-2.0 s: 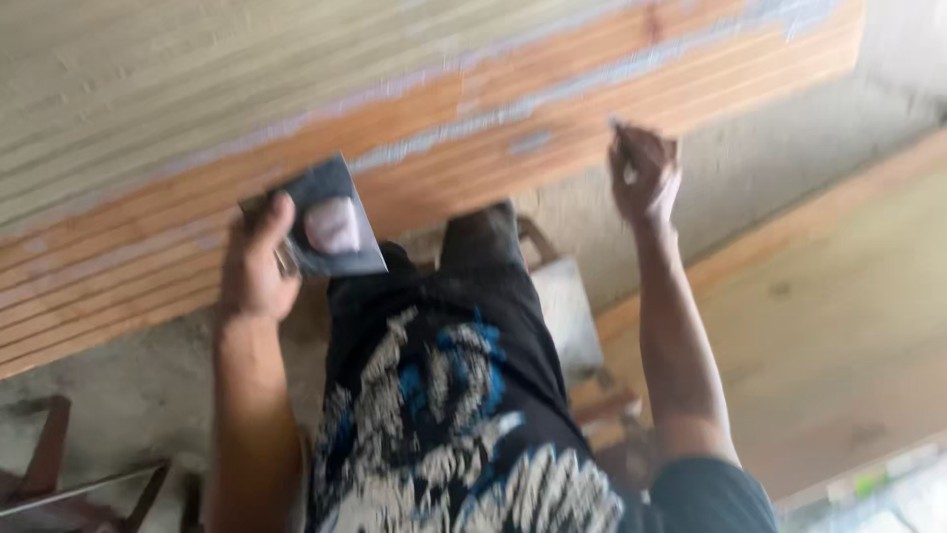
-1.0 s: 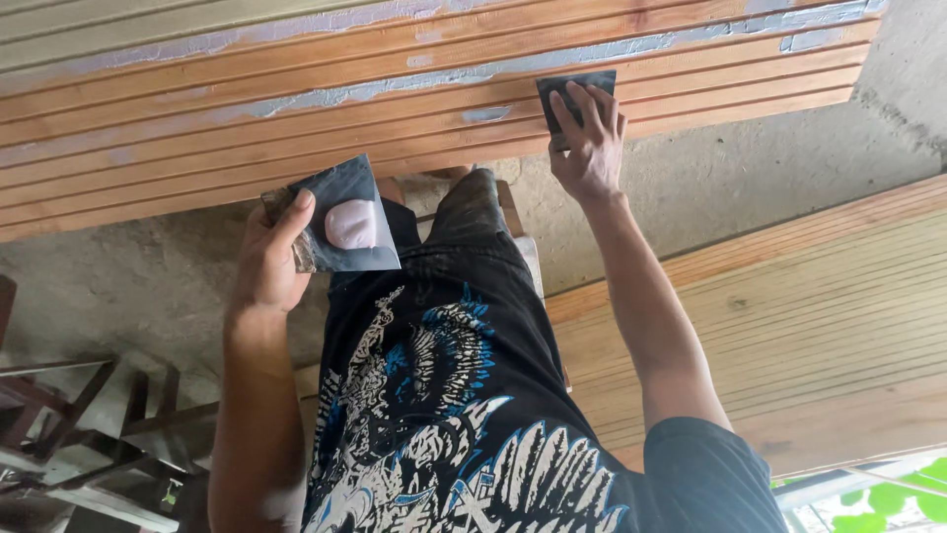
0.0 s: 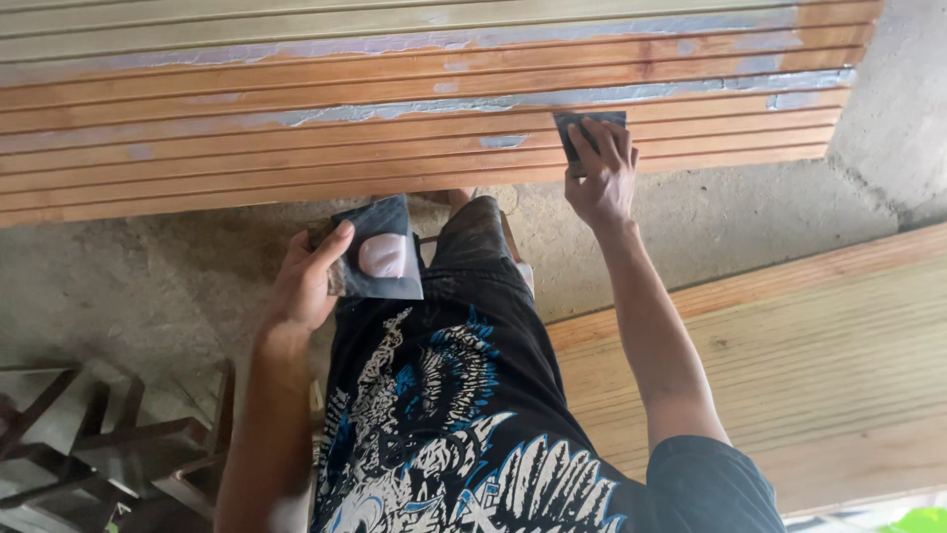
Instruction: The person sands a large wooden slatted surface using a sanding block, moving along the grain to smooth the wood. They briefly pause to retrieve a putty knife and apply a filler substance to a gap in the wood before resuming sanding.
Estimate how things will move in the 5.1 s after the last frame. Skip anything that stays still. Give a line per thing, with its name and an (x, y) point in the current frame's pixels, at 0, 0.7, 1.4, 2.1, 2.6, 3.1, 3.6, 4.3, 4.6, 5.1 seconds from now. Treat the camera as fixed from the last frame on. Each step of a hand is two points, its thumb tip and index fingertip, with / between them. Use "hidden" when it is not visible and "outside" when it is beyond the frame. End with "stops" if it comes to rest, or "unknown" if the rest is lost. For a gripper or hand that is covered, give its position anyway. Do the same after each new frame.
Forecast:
wide metal scraper with pink putty blob: (370, 252) (367, 227) (31, 341) outside outside outside outside outside outside outside
small dark metal scraper: (590, 138) (498, 157) (127, 200) (51, 219) (13, 246) (5, 265) outside outside outside outside
left hand: (344, 231)/(363, 224) (329, 208)/(355, 189) outside/(30, 322) outside outside outside outside outside outside outside
right hand: (578, 171)/(571, 132) (499, 171)/(487, 144) (135, 217)/(106, 182) (51, 227)/(36, 213) (32, 272)/outside (29, 291)/outside outside outside outside outside

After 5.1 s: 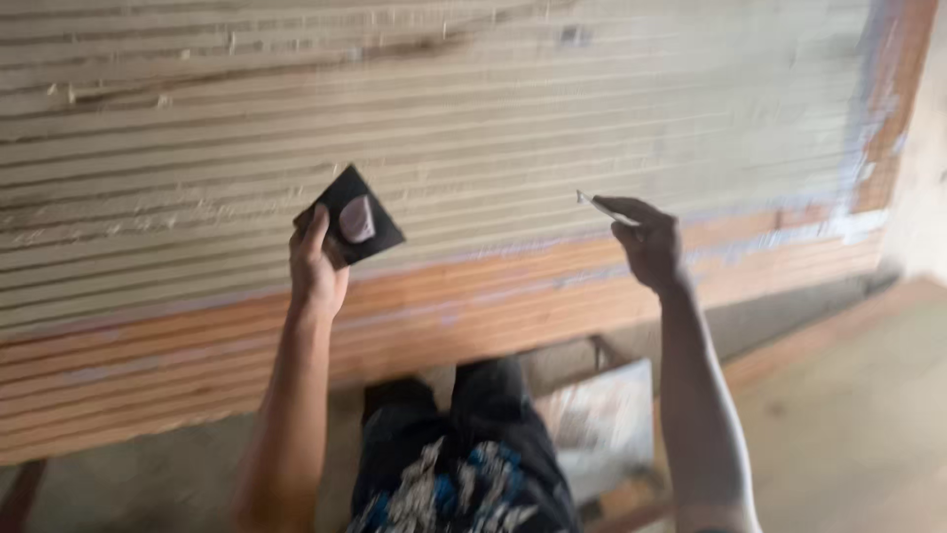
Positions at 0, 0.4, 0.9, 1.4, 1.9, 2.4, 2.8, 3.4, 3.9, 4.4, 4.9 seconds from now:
wide metal scraper with pink putty blob: (349, 219) (438, 131) (458, 122) (457, 130) (456, 129) (514, 126) (583, 130) (516, 118) (523, 145) (600, 137) (537, 145)
small dark metal scraper: (610, 210) (654, 94) (635, 97) (639, 102) (636, 97) (643, 106) (646, 130) (644, 100) (635, 95) (708, 117) (655, 96)
left hand: (320, 211)/(331, 200) (416, 132)/(412, 121) (436, 119)/(434, 115) (440, 126)/(437, 125) (438, 126)/(434, 126) (501, 110)/(504, 119) (583, 101)/(586, 116) (501, 103)/(508, 106) (505, 134)/(514, 138) (573, 129)/(584, 123) (514, 139)/(522, 132)
right hand: (620, 228)/(605, 200) (674, 111)/(654, 90) (636, 120)/(624, 86) (639, 126)/(624, 93) (639, 126)/(627, 90) (644, 130)/(626, 98) (653, 153)/(629, 128) (643, 124)/(632, 89) (639, 124)/(625, 89) (713, 139)/(705, 99) (660, 123)/(641, 86)

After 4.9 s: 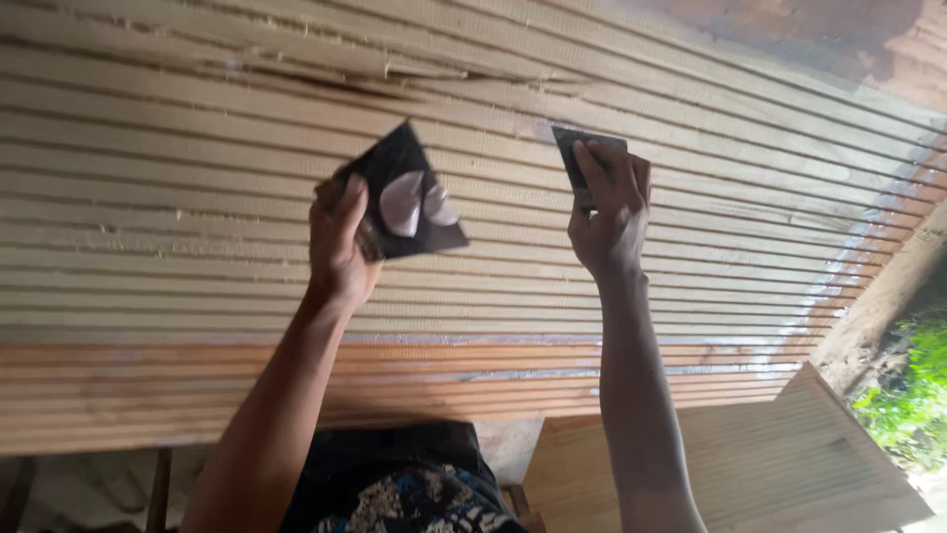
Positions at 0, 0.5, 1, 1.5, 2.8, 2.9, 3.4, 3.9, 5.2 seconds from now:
wide metal scraper with pink putty blob: (397, 197) (398, 242) (421, 263) (409, 264) (413, 272) (413, 270) (429, 266) (411, 266) (446, 192)
small dark metal scraper: (589, 160) (574, 147) (563, 145) (576, 126) (585, 121) (579, 118) (552, 112) (592, 121) (545, 260)
left hand: (359, 186)/(383, 170) (366, 224)/(390, 216) (395, 243)/(417, 237) (383, 247)/(407, 244) (385, 253)/(409, 249) (387, 250)/(411, 246) (405, 247)/(427, 246) (387, 247)/(410, 245) (434, 160)/(458, 172)
right hand: (587, 193)/(572, 144) (566, 175)/(560, 128) (578, 169)/(557, 130) (590, 142)/(569, 116) (599, 132)/(579, 118) (598, 128)/(580, 116) (575, 126)/(551, 110) (609, 133)/(591, 118) (543, 279)/(527, 257)

